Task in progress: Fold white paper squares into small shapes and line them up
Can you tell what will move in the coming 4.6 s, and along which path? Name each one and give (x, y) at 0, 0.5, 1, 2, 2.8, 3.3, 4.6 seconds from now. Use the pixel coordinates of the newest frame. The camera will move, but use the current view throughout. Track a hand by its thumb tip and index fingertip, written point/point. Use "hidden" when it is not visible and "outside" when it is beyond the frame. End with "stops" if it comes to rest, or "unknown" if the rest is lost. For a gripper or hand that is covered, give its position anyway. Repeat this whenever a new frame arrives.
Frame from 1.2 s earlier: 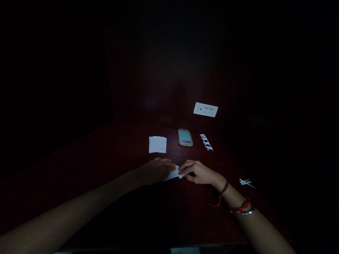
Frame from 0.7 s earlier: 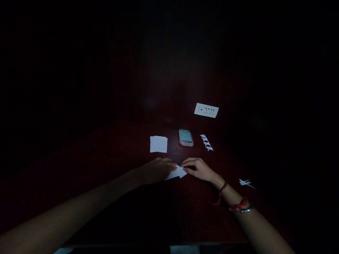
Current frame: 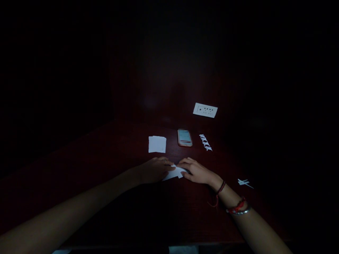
folded white paper: (175, 172) (175, 171) (176, 171) (175, 171) (170, 166) (171, 162) (168, 155)
left hand: (167, 173)/(176, 170) (168, 174)/(176, 168) (169, 171)/(174, 169) (174, 161)/(175, 164) (167, 158)/(168, 160) (165, 157)/(168, 159) (161, 155)/(162, 157)
right hand: (183, 174)/(175, 167) (185, 172)/(178, 170) (193, 168)/(191, 171) (182, 165)/(180, 165) (186, 164)/(186, 166) (186, 161)/(183, 158) (190, 160)/(189, 162)

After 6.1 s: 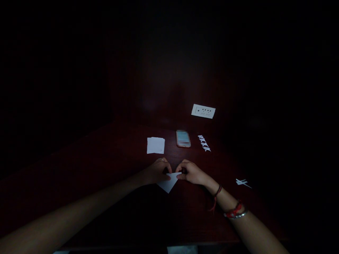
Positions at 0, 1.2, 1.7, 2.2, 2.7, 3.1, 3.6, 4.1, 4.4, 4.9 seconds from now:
left hand: (169, 177)/(171, 174) (171, 175)/(172, 175) (169, 174)/(169, 177) (169, 173)/(168, 177) (164, 170)/(165, 172) (168, 175)/(173, 175) (168, 177)/(172, 174) (168, 178)/(172, 175) (170, 177)/(175, 173) (171, 172)/(171, 173)
right hand: (178, 178)/(176, 174) (179, 175)/(176, 177) (181, 177)/(175, 177) (181, 179)/(173, 175) (182, 180)/(179, 179) (182, 180)/(177, 176) (184, 180)/(181, 178) (185, 172)/(186, 173) (180, 173)/(180, 172) (179, 174)/(179, 173)

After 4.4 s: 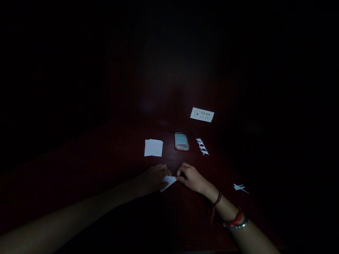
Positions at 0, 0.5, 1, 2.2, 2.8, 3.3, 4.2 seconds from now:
left hand: (168, 183)/(173, 178) (168, 178)/(169, 179) (170, 174)/(169, 176) (167, 172)/(167, 175) (166, 172)/(166, 173) (168, 173)/(170, 174) (165, 171)/(167, 173)
right hand: (178, 178)/(178, 177) (177, 179)/(177, 179) (176, 176)/(175, 176) (178, 175)/(176, 174) (182, 170)/(181, 173) (177, 175)/(175, 175) (179, 175)/(178, 172)

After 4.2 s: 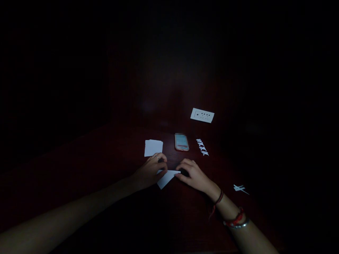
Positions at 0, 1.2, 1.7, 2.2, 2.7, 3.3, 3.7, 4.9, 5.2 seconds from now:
folded white paper: (166, 178) (166, 178) (168, 179) (172, 176) (176, 178) (179, 182) (181, 183) (178, 181) (177, 181)
left hand: (166, 170)/(168, 173) (165, 169)/(167, 172) (168, 170)/(171, 172) (167, 171)/(170, 170) (169, 186)/(176, 182) (170, 189)/(179, 185) (172, 189)/(180, 185) (170, 187)/(178, 183) (169, 187)/(178, 184)
right hand: (180, 175)/(178, 171) (184, 170)/(182, 169) (179, 174)/(177, 176) (184, 172)/(182, 174) (179, 178)/(182, 177) (182, 175)/(182, 177) (182, 175)/(182, 178) (183, 176)/(185, 180) (185, 178)/(185, 181)

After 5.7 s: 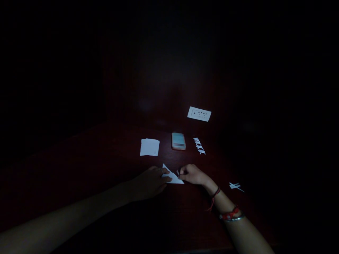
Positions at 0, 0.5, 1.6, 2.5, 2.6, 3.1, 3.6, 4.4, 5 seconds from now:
folded white paper: (171, 176) (170, 175) (166, 174) (181, 168) (181, 168) (164, 173) (163, 171) (167, 170) (168, 170)
thin white paper strip: (178, 173) (178, 172) (181, 165) (239, 185) (238, 185) (234, 184) stops
left hand: (165, 185)/(172, 180) (166, 184)/(172, 180) (164, 185)/(171, 172) (205, 182)/(208, 178) (192, 177)/(196, 173) (162, 179)/(167, 171) (161, 179)/(163, 174) (159, 172)/(166, 164) (161, 176)/(164, 173)
right hand: (181, 177)/(181, 180) (181, 177)/(182, 179) (187, 171)/(186, 171) (244, 180)/(241, 182) (231, 177)/(229, 179) (172, 182)/(168, 172) (169, 182)/(168, 176) (172, 171)/(170, 165) (172, 176)/(170, 171)

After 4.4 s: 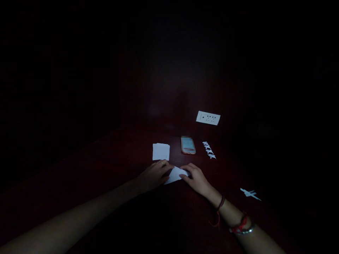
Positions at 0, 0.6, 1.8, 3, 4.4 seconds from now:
folded white paper: (175, 175) (177, 176) (178, 177) (182, 183) (176, 183)
left hand: (169, 176)/(175, 168) (171, 181)/(174, 177) (169, 179)/(176, 178) (172, 190)/(179, 187) (170, 184)/(177, 182)
right hand: (181, 176)/(179, 170) (181, 181)/(179, 175) (182, 178)/(179, 171) (183, 176)/(181, 167) (184, 184)/(177, 186)

